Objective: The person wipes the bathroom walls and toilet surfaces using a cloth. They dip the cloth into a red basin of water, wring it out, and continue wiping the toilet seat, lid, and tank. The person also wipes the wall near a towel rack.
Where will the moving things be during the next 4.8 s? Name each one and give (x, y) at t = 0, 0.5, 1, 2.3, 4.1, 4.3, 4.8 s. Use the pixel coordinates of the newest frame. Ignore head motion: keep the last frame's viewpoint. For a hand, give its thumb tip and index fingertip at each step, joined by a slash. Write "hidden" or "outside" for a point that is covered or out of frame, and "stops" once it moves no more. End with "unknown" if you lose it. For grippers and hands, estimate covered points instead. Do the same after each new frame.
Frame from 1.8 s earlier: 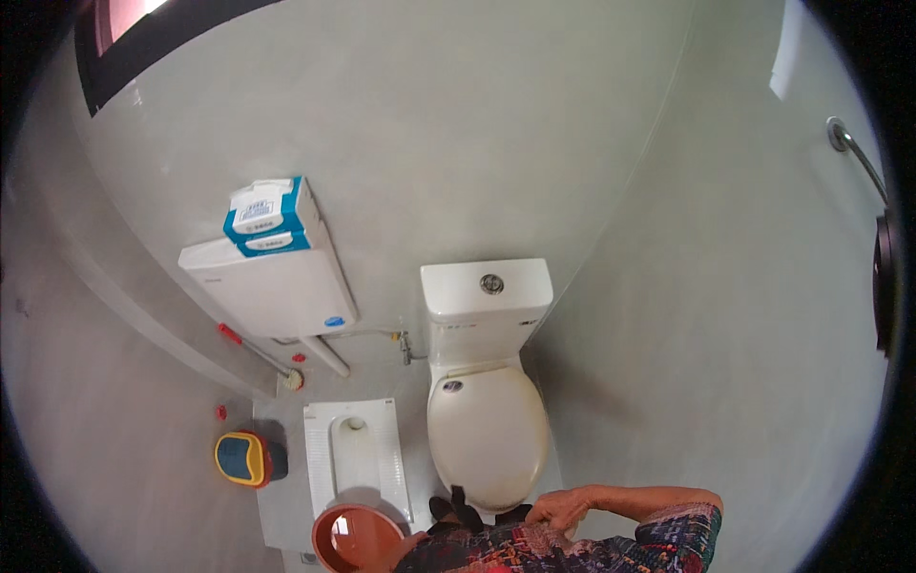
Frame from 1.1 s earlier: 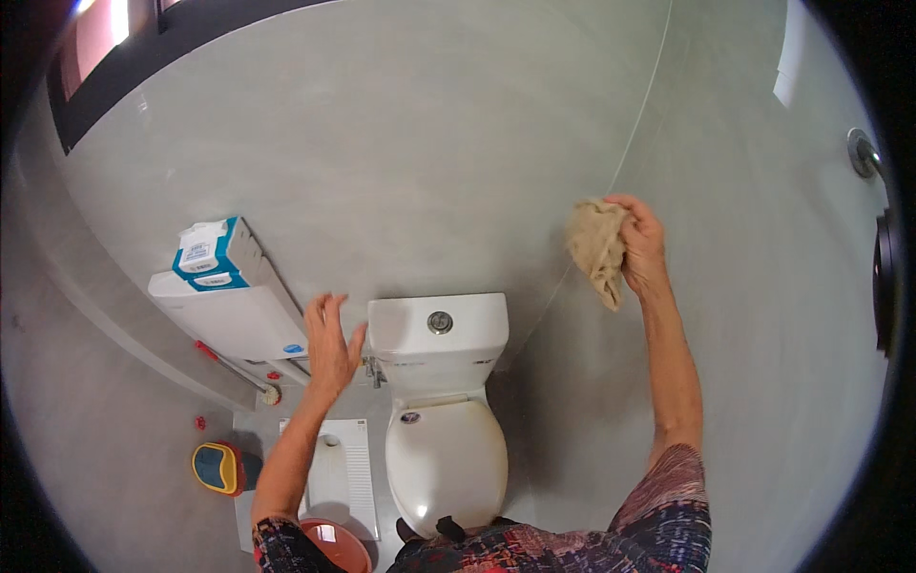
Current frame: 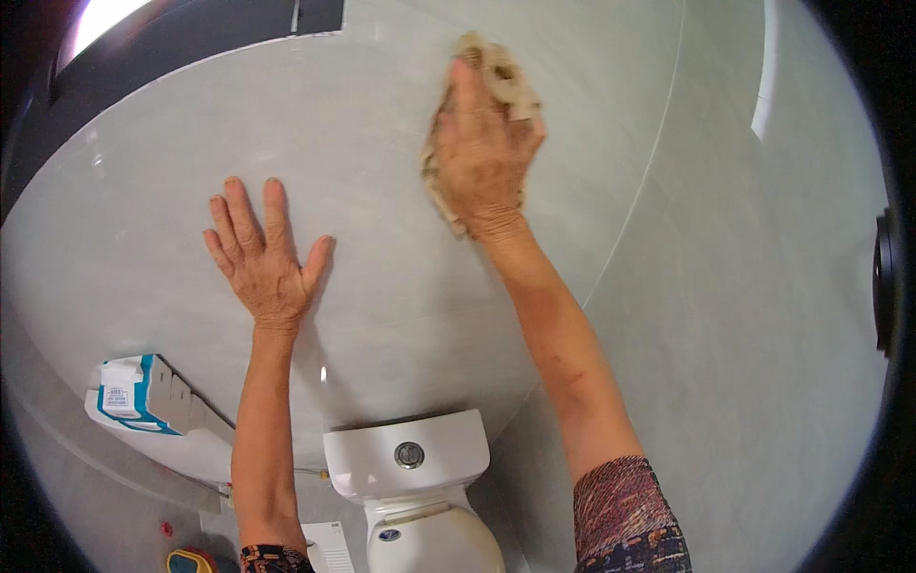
beige cleaning cloth: (479, 122) (588, 260) (466, 121) (529, 319) (221, 248) (199, 295) (290, 409)
left hand: (326, 236)/(273, 184) (321, 234)/(271, 184) (314, 232)/(261, 187) (302, 232)/(259, 188) (317, 533)/(315, 528) (334, 547)/(333, 543) (342, 569)/(340, 564)
right hand: (445, 121)/(456, 71) (588, 249)/(616, 230) (432, 135)/(442, 87) (534, 300)/(563, 296) (220, 285)/(206, 272) (201, 320)/(185, 307) (297, 410)/(281, 415)

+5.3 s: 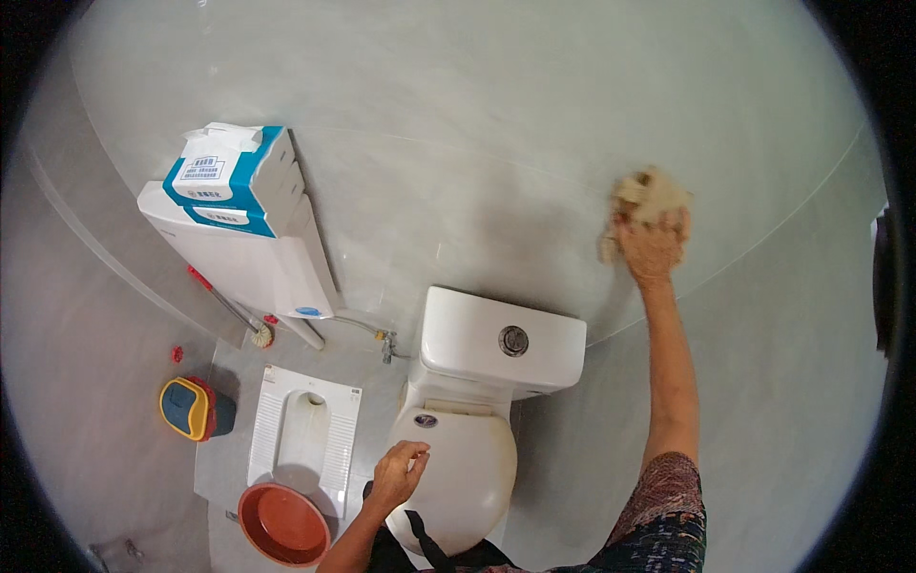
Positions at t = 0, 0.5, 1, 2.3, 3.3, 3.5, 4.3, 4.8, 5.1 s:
beige cleaning cloth: (648, 208) (511, 209) (505, 277) (434, 311) (511, 353) (458, 328) (482, 324) (450, 312) (464, 299)
left hand: (425, 457)/(424, 450) (412, 472)/(412, 463) (408, 475)/(407, 466) (450, 354)/(430, 330) (448, 334)/(413, 319) (419, 320)/(423, 328) (445, 335)/(418, 318) (459, 374)/(423, 321) (458, 357)/(414, 318)
right hand: (619, 219)/(631, 200) (489, 231)/(488, 213) (491, 288)/(482, 281) (415, 339)/(404, 320) (489, 384)/(493, 367) (435, 362)/(439, 342) (463, 348)/(469, 325) (447, 348)/(440, 324) (475, 323)/(464, 310)

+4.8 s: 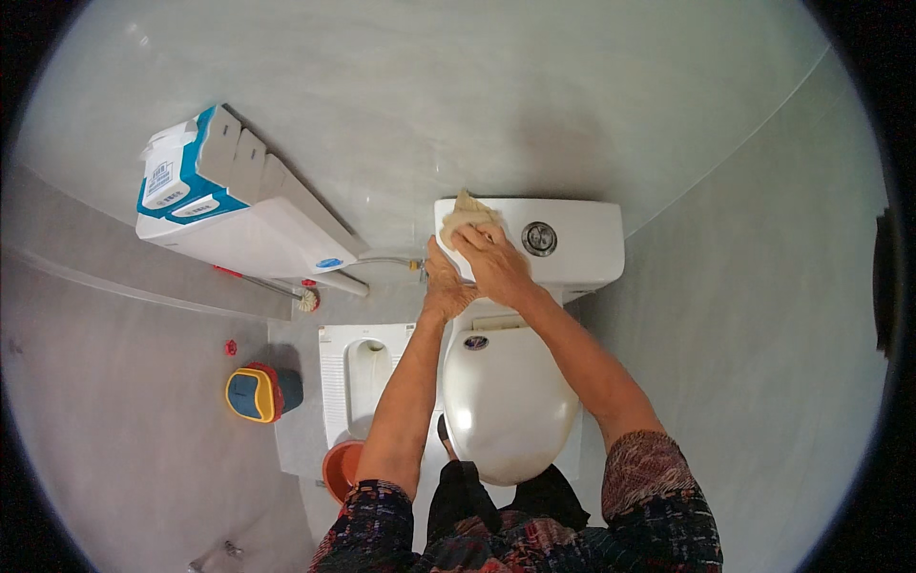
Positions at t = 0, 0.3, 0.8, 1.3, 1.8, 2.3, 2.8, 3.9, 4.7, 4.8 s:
beige cleaning cloth: (468, 222) (483, 205) (605, 232) (615, 278) (622, 261) (567, 312) (555, 294) (505, 315) (547, 331) (513, 327)
left hand: (495, 287)/(446, 238) (488, 268)/(436, 237) (487, 264)/(440, 236) (489, 264)/(437, 237) (487, 264)/(429, 237) (491, 264)/(433, 238) (491, 262)/(434, 234) (494, 262)/(449, 239) (475, 394)/(423, 381) (496, 414)/(441, 398)
right hand: (475, 261)/(459, 237) (501, 228)/(486, 217) (597, 268)/(594, 245) (621, 220)/(623, 212) (623, 260)/(624, 241) (591, 278)/(575, 278) (579, 290)/(577, 280) (520, 307)/(517, 302) (533, 347)/(537, 332) (505, 348)/(506, 334)

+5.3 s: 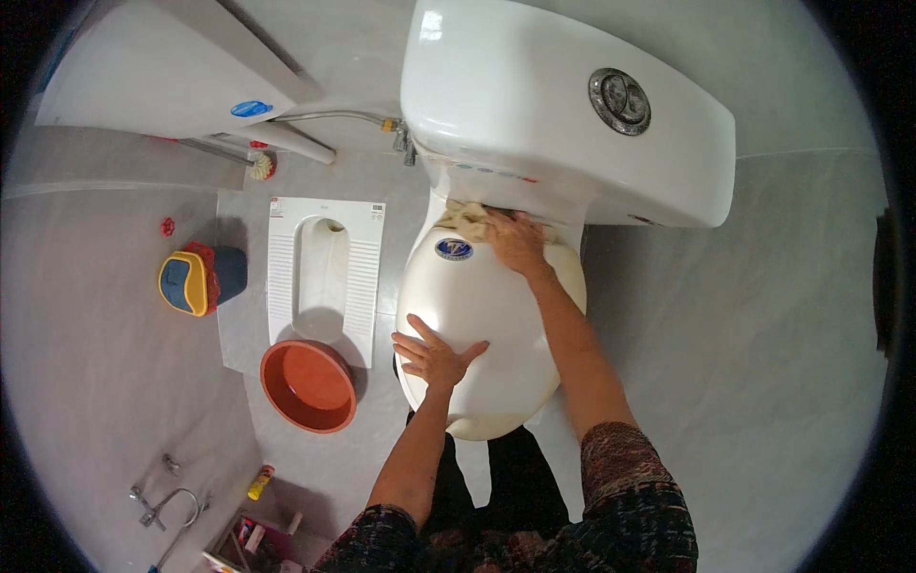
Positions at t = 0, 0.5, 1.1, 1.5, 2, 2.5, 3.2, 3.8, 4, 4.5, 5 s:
beige cleaning cloth: (469, 221) (570, 250) (453, 226) (491, 307) (546, 282) (496, 287) (440, 256) (474, 349) (554, 290) (517, 414) (437, 394)
right hand: (488, 231)/(491, 219) (578, 260)/(582, 258) (459, 255)/(455, 234) (496, 337)/(504, 311) (543, 295)/(563, 272) (479, 303)/(495, 278) (406, 286)/(408, 266) (465, 360)/(473, 338) (533, 302)/(557, 287) (498, 410)/(530, 415) (436, 419)/(432, 400)

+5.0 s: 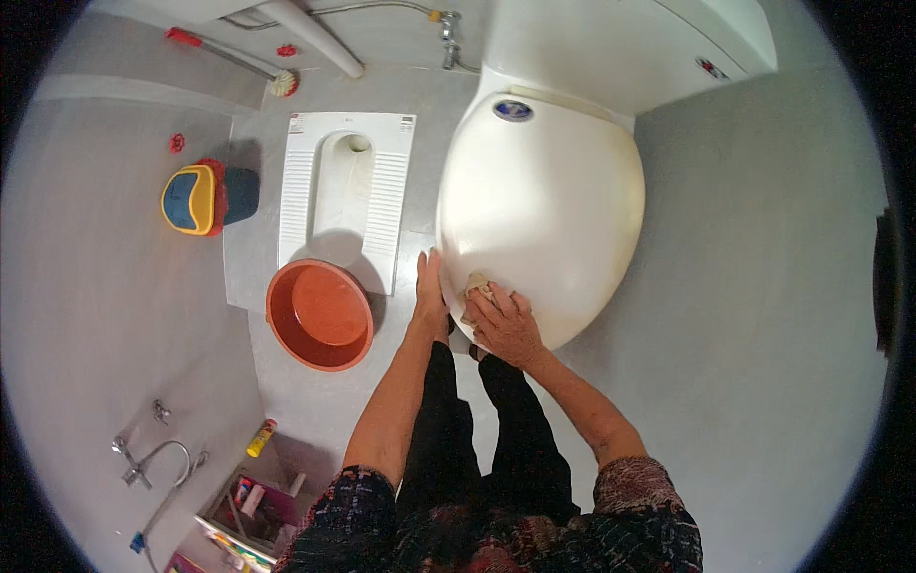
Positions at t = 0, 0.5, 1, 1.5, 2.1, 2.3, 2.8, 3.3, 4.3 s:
beige cleaning cloth: (478, 294) (434, 205) (480, 121) (448, 238) (469, 279) (485, 319) (455, 279) (528, 354) (555, 330)
left hand: (438, 252)/(435, 263) (491, 284)/(440, 277) (502, 286)/(451, 277) (494, 325)/(475, 312) (437, 345)/(434, 342) (441, 346)/(438, 343) (436, 334)/(441, 333) (457, 321)/(426, 306) (495, 334)/(491, 249)
right hand: (475, 327)/(472, 299) (438, 200)/(442, 187) (464, 158)/(466, 136) (454, 279)/(453, 259) (462, 324)/(453, 305) (497, 358)/(499, 350) (457, 310)/(451, 286) (535, 369)/(536, 359) (573, 322)/(563, 310)

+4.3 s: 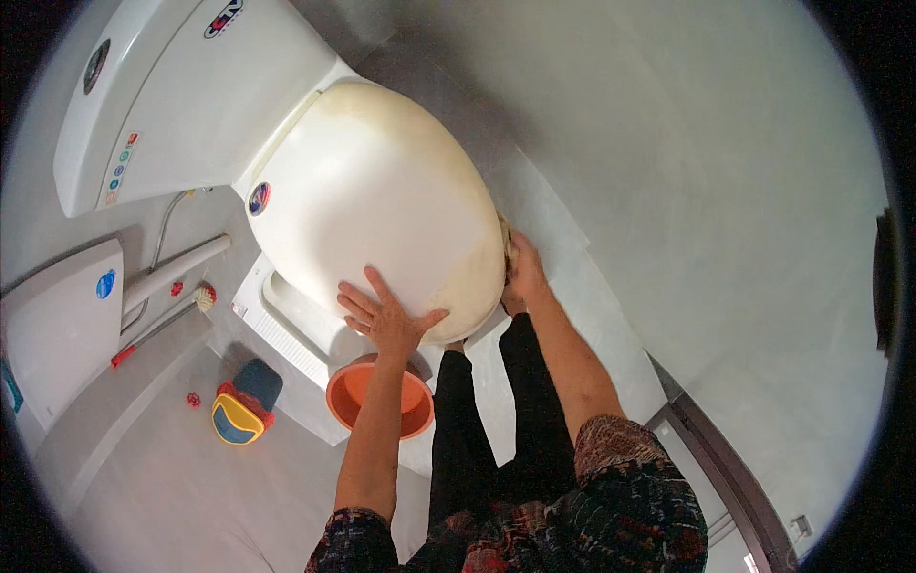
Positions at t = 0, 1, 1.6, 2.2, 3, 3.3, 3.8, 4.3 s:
beige cleaning cloth: (507, 252) (474, 154) (441, 291) (350, 289) (420, 315) (442, 307) (391, 420) (369, 407)
left hand: (446, 316)/(367, 273) (452, 317)/(373, 277) (430, 305)/(376, 273) (424, 374)/(405, 362) (411, 375)/(401, 370) (417, 367)/(408, 360) (380, 423)/(387, 410) (384, 440)/(387, 433)
right hand: (512, 231)/(498, 228) (481, 159)/(472, 153) (464, 291)/(458, 288) (370, 286)/(345, 280) (443, 314)/(415, 319) (460, 304)/(436, 297) (392, 413)/(379, 414) (402, 380)/(394, 377)

